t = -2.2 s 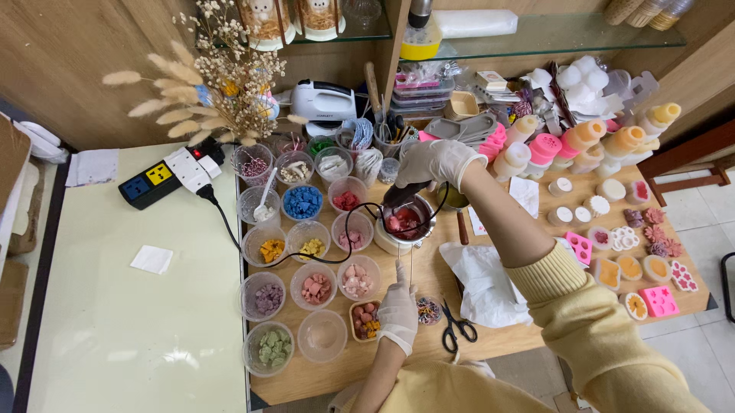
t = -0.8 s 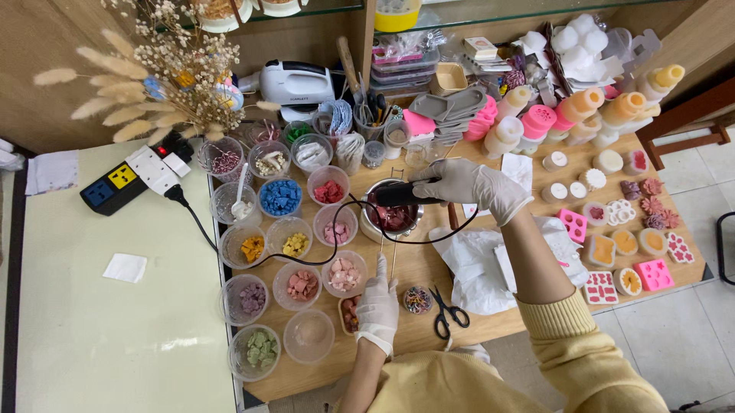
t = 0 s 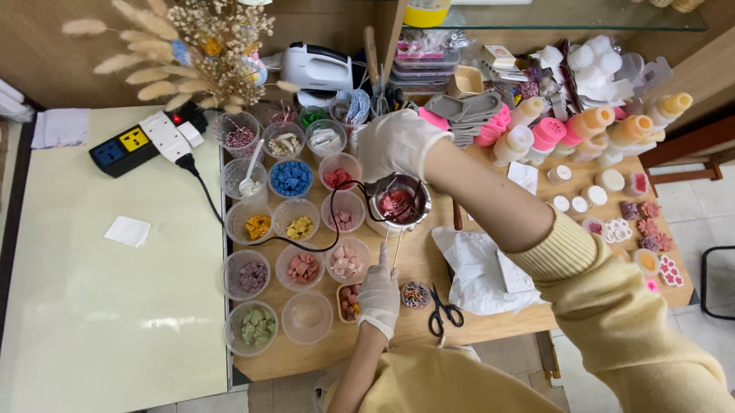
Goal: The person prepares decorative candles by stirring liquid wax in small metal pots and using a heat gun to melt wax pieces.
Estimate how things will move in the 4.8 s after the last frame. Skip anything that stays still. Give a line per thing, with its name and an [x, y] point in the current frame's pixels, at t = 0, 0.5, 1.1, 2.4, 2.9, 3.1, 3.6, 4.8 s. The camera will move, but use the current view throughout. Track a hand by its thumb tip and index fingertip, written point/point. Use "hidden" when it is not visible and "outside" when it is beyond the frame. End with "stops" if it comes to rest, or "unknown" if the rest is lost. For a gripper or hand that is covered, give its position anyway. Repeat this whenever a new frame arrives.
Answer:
black heat gun with red nozzle: [377, 181] hidden hidden hidden hidden hidden [362, 192] [433, 189]
steel melting pot with red wax and wire handle: [399, 203] [389, 223] [390, 224] [391, 222] [391, 222] [391, 223] [396, 209] [399, 203]
left hand: [394, 272]/[381, 242] [397, 273]/[381, 242] [398, 274]/[381, 242] [395, 274]/[380, 243] [392, 276]/[379, 243] [392, 276]/[379, 243] [392, 276]/[379, 244] [411, 274]/[391, 247]
right hand: [374, 176]/[384, 163] [334, 202]/[328, 187] [335, 200]/[330, 188] [339, 195]/[333, 183] [339, 194]/[335, 182] [341, 193]/[336, 182] [350, 196]/[350, 176] [438, 203]/[443, 184]

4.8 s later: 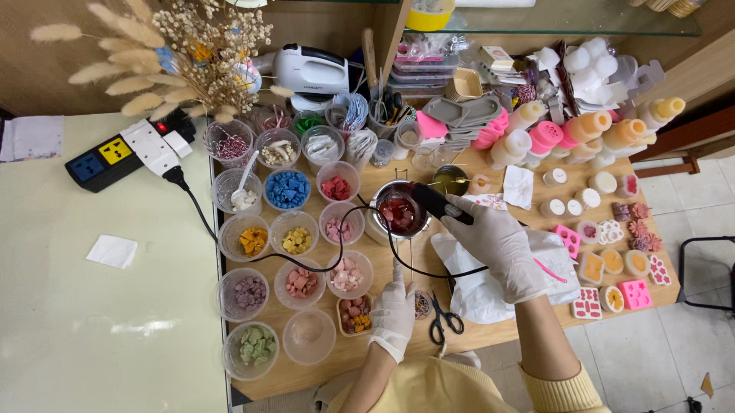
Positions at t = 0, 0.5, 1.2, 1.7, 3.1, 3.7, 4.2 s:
black heat gun with red nozzle: [440, 204] [445, 208] [452, 209] [437, 216] [458, 226] [455, 210] [439, 190]
left hand: [413, 285]/[392, 257] [408, 273]/[386, 247] [418, 268]/[405, 267] [417, 285]/[402, 291] [429, 283]/[423, 281] [420, 288]/[416, 276] [394, 297]/[395, 266]
right hand: [446, 220]/[450, 198] [450, 224]/[454, 203] [455, 227]/[463, 207] [444, 233]/[444, 209] [463, 248]/[469, 222] [465, 220]/[459, 201] [456, 197]/[445, 185]

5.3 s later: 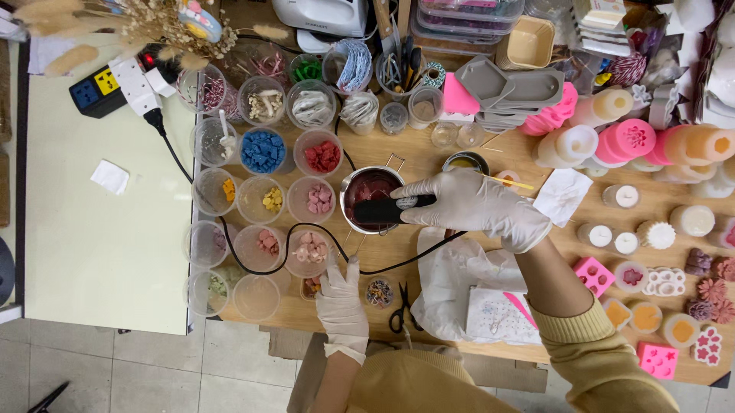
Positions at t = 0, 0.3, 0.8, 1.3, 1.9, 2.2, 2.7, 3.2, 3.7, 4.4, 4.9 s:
black heat gun with red nozzle: [390, 210] [386, 215] [386, 211] [390, 211] [388, 207] [389, 208] [393, 210] [412, 194] [404, 201] [390, 208] [367, 213]
left hand: [343, 290]/[349, 255] [345, 295]/[348, 259] [344, 298]/[348, 263] [354, 300]/[359, 265] [360, 300]/[360, 265] [363, 292]/[361, 264] [374, 284]/[365, 258] [382, 280]/[380, 255] [396, 297]/[402, 276] [395, 294]/[404, 274] [394, 290]/[402, 270]
right hand: [406, 222]/[395, 196] [404, 227]/[394, 203] [401, 223]/[395, 199] [404, 221]/[396, 200] [401, 214]/[393, 195] [401, 211]/[394, 192] [406, 216]/[397, 198] [419, 201]/[413, 185] [406, 211]/[411, 200] [389, 214]/[405, 207] [367, 220]/[379, 205]

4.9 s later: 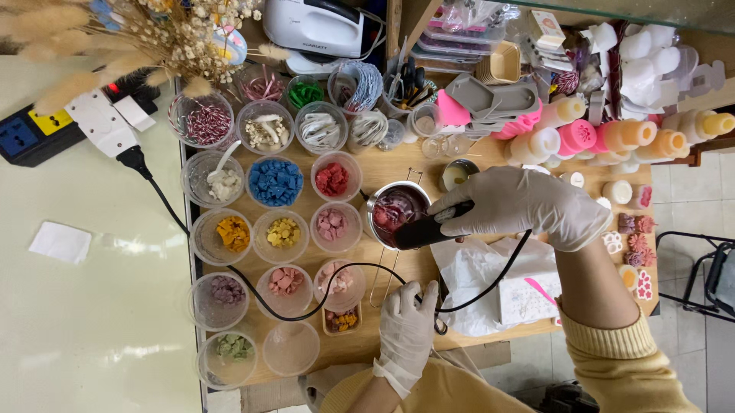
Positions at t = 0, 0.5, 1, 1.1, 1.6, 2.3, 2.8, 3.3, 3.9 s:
black heat gun with red nozzle: [431, 227] [479, 221] [363, 314] [262, 370] outside outside outside stops
left hand: [425, 305]/[431, 282] [426, 308]/[427, 288] [331, 378]/[319, 347] [271, 385]/[266, 347] outside outside [5, 345]/outside [310, 373]/[315, 342] [379, 343]/[366, 335]
right hand: [437, 234]/[430, 218] [508, 239]/[489, 212] outside/[412, 321] outside/[324, 387] outside/[255, 411] [327, 365]/[318, 335] [393, 291]/[412, 277] [417, 225]/[426, 215] [382, 224]/[382, 212]

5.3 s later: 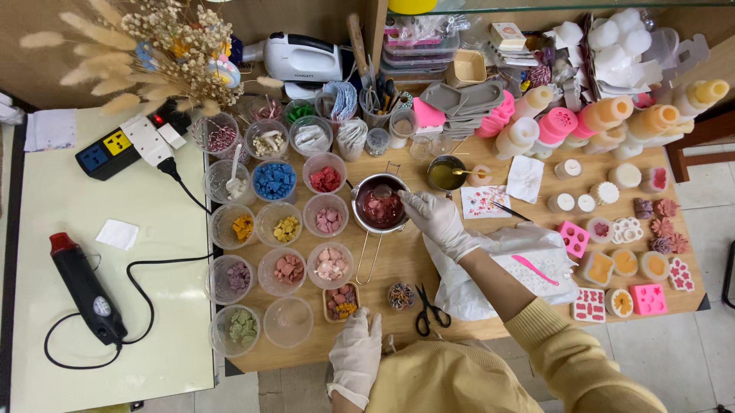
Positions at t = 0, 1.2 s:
left hand: [376, 317]/[365, 313] [413, 325]/[401, 313]
right hand: [406, 204]/[402, 192] [543, 284]/[551, 271]

